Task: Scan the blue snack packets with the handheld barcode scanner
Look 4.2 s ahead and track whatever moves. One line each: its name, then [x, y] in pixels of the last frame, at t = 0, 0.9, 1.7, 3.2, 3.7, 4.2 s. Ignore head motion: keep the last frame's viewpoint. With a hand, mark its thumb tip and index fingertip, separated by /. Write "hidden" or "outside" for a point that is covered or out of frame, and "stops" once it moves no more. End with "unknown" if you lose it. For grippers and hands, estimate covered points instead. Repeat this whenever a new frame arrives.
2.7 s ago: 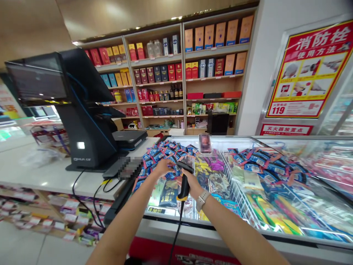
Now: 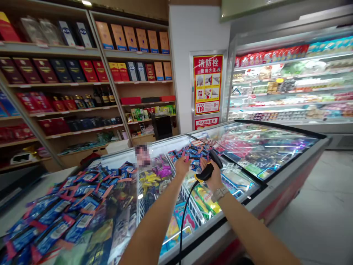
black and yellow handheld barcode scanner: [210, 166] [172, 175] [135, 198] [139, 198] [206, 167] [220, 167]
blue snack packet: hidden hidden hidden [113, 195] [187, 164] [203, 154]
left hand: [192, 160]/[190, 160] [144, 172]/[143, 166] unknown
right hand: [209, 161]/[208, 161] [169, 168]/[171, 169] [131, 191]/[131, 190] [132, 195]/[137, 199] [205, 161]/[203, 161] [219, 161]/[216, 159]

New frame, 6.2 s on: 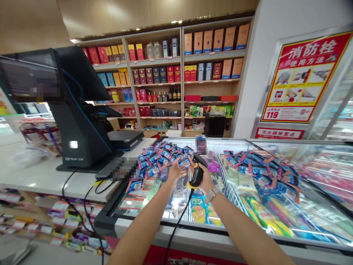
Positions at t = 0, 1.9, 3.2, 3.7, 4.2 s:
black and yellow handheld barcode scanner: [198, 170] [273, 181] [208, 168] [165, 175] [195, 171]
blue snack packet: [184, 162] [247, 170] hidden hidden hidden
blue snack packet: hidden hidden hidden [150, 172] [181, 164]
left hand: [186, 164]/[182, 162] [250, 170]/[244, 168] [175, 158]/[176, 155] [151, 174]/[151, 171] [182, 162]/[179, 165]
right hand: [197, 164]/[197, 163] [275, 175]/[272, 171] [206, 161]/[207, 163] [162, 168]/[163, 169] [193, 163]/[192, 163]

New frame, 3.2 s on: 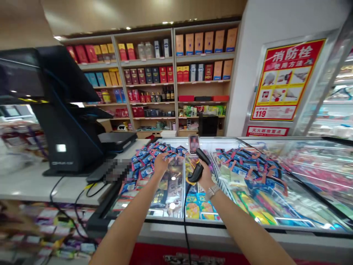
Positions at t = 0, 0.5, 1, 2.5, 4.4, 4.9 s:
black and yellow handheld barcode scanner: [199, 166] [158, 176] [187, 170] [239, 170] [151, 187] [196, 172]
blue snack packet: hidden [144, 173] [174, 164] [219, 161] hidden hidden
blue snack packet: hidden hidden hidden hidden [137, 182] [179, 161]
left hand: [168, 158]/[169, 155] [145, 175]/[145, 172] [175, 161]/[172, 164] [218, 161]/[217, 158] [141, 186]/[139, 181] [180, 163]/[177, 167]
right hand: [198, 159]/[198, 161] [155, 168]/[156, 169] [186, 162]/[185, 162] [236, 163]/[237, 161] [145, 180]/[146, 180] [194, 164]/[195, 165]

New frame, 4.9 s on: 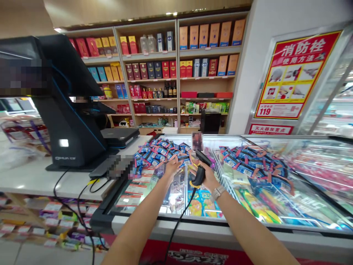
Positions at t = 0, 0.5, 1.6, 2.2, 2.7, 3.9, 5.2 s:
black and yellow handheld barcode scanner: [201, 169] [206, 166] [261, 164] [259, 164] [225, 163] [194, 166] [243, 166]
blue snack packet: [183, 158] [186, 156] [241, 150] [235, 148] hidden hidden hidden
left hand: [184, 160]/[180, 164] [187, 156]/[185, 160] [242, 150]/[239, 148] [239, 149]/[239, 146] [184, 148]/[186, 146] [186, 157]/[183, 156] unknown
right hand: [199, 161]/[199, 162] [200, 168]/[205, 177] [262, 159]/[263, 158] [260, 158]/[261, 157] [223, 157]/[225, 155] [192, 159]/[192, 157] [243, 158]/[241, 157]

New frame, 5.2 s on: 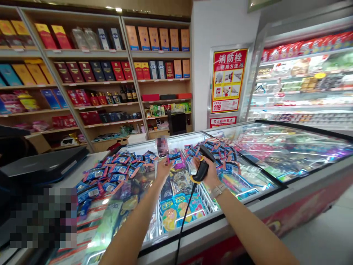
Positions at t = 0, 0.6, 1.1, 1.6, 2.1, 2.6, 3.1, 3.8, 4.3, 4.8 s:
black and yellow handheld barcode scanner: [203, 165] [225, 154] [228, 154] [184, 163] [156, 181] [161, 177] [164, 175] [160, 178] [184, 167] [233, 155]
blue snack packet: hidden hidden hidden hidden [121, 174] [146, 169] [147, 172] [141, 172] [180, 158] [213, 146]
right hand: [202, 157]/[200, 157] [227, 148]/[224, 147] [228, 149]/[227, 148] [182, 157]/[182, 156] [152, 174]/[153, 175] [157, 171]/[157, 168] [161, 168]/[162, 168] [156, 181]/[159, 188] [183, 160]/[182, 159] [234, 150]/[231, 147]

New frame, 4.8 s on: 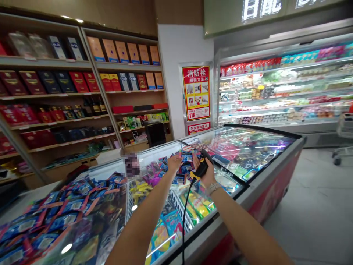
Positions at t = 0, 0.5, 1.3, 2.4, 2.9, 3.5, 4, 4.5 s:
black and yellow handheld barcode scanner: [203, 164] [201, 164] [154, 188] [115, 212] [131, 198] [116, 213] [165, 185] [196, 169]
blue snack packet: hidden hidden hidden [97, 203] [98, 208] [93, 210] [134, 189] [177, 160]
left hand: [185, 157]/[184, 156] [186, 156]/[186, 153] [120, 189]/[125, 184] [102, 202]/[97, 206] [96, 208]/[90, 219] [89, 209]/[85, 221] [132, 191]/[129, 192] [178, 159]/[177, 158]
right hand: [204, 159]/[201, 157] [204, 157]/[200, 158] [154, 177]/[150, 179] [112, 202]/[113, 200] [124, 191]/[125, 191] [108, 218]/[114, 225] [164, 177]/[162, 178] [197, 163]/[193, 162]

